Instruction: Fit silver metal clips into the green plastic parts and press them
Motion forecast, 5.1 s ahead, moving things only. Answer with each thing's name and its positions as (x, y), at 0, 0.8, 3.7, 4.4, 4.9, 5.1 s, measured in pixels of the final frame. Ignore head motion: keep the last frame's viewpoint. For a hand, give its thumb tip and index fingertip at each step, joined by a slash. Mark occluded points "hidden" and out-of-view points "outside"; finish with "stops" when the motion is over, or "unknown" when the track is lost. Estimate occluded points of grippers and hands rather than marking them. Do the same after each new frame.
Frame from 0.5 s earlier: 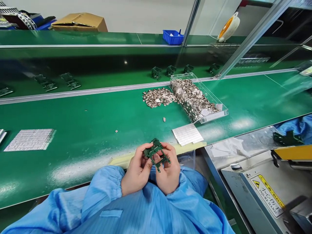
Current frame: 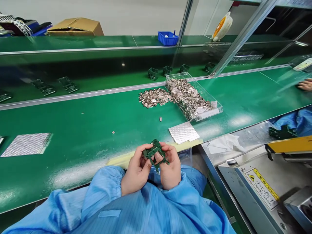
green plastic part: (156, 154) outside hidden hidden hidden hidden
green plastic part: (68, 84) hidden hidden (140, 148) (139, 149) (143, 146)
silver metal clip: (160, 119) (160, 119) (159, 119) (161, 136) (151, 153) hidden
left hand: (153, 158)/(152, 147) outside unknown

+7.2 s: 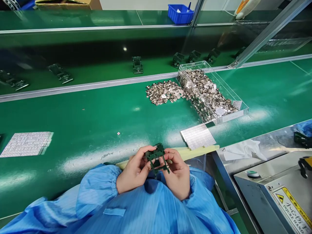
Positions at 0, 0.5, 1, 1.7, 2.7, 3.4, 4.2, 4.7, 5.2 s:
green plastic part: (156, 157) (158, 159) (157, 160) (156, 157) (154, 161) (85, 145) (104, 139) (143, 146) (152, 150)
left hand: (152, 162)/(155, 150) (153, 164)/(156, 152) (154, 162)/(155, 152) (154, 160)/(154, 149) (153, 163)/(154, 152) (91, 148)/(86, 146) (108, 139)/(104, 134) (141, 150)/(135, 140) (148, 155)/(147, 144)
right hand: (161, 158)/(161, 161) (163, 160)/(162, 163) (161, 159)/(162, 162) (161, 160)/(159, 159) (154, 162)/(162, 162) (122, 132)/(120, 133) (130, 134)/(130, 139) (155, 151)/(154, 152) (153, 151)/(153, 153)

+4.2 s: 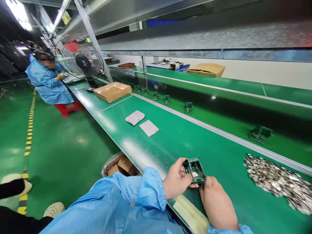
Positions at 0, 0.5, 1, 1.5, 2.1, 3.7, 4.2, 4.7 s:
green plastic part: hidden hidden hidden hidden hidden hidden (223, 122) (231, 125)
green plastic part: (195, 171) (234, 224) outside outside hidden hidden hidden hidden
left hand: (202, 177)/(193, 166) (231, 225)/(225, 205) outside/(238, 227) outside unknown
right hand: (206, 185)/(202, 189) outside outside outside unknown

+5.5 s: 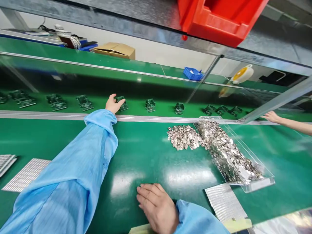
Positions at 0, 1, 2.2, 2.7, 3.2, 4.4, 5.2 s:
green plastic part: (121, 103) (141, 146) (166, 162) (167, 162) (168, 161) (170, 174) (168, 170)
silver metal clip: hidden hidden (183, 191) (175, 182) (169, 179) hidden hidden
left hand: (125, 101)/(117, 96) (141, 157)/(139, 138) (168, 175)/(164, 158) (169, 176)/(164, 157) (172, 177)/(165, 156) unknown
right hand: (140, 205)/(134, 197) (168, 129)/(169, 130) (182, 191)/(177, 186) (175, 183)/(174, 189) (173, 180)/(169, 187) (174, 176)/(173, 177) (174, 175)/(176, 176)

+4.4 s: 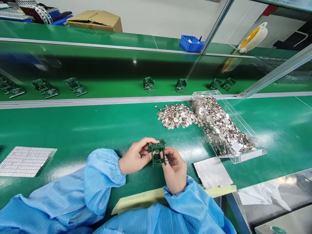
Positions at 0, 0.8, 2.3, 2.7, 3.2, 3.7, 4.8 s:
green plastic part: (157, 152) (156, 148) (159, 156) (159, 157) (187, 195) hidden hidden
right hand: (161, 153)/(161, 154) (161, 153)/(164, 154) (164, 162)/(163, 162) (159, 158)/(159, 162) (190, 221)/(207, 186) unknown

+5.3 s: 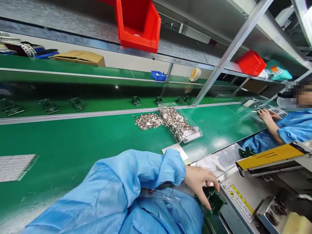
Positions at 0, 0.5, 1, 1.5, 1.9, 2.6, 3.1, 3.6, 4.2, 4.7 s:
green plastic part: (214, 199) (116, 107) (123, 101) stops
green plastic part: (77, 103) (77, 103) (77, 103) (95, 104) (119, 135) (142, 146) (143, 148) (142, 149) (146, 156) (181, 150)
silver metal clip: hidden hidden hidden (130, 122) (151, 144) (145, 150) hidden hidden hidden hidden
left hand: (208, 215)/(218, 196) (119, 105)/(112, 99) (100, 96)/(90, 90) (104, 106)/(92, 100) (127, 149)/(117, 124) (144, 155)/(142, 143) (141, 154)/(144, 145) (140, 153)/(143, 145) (141, 160)/(146, 150) (176, 152)/(180, 147)

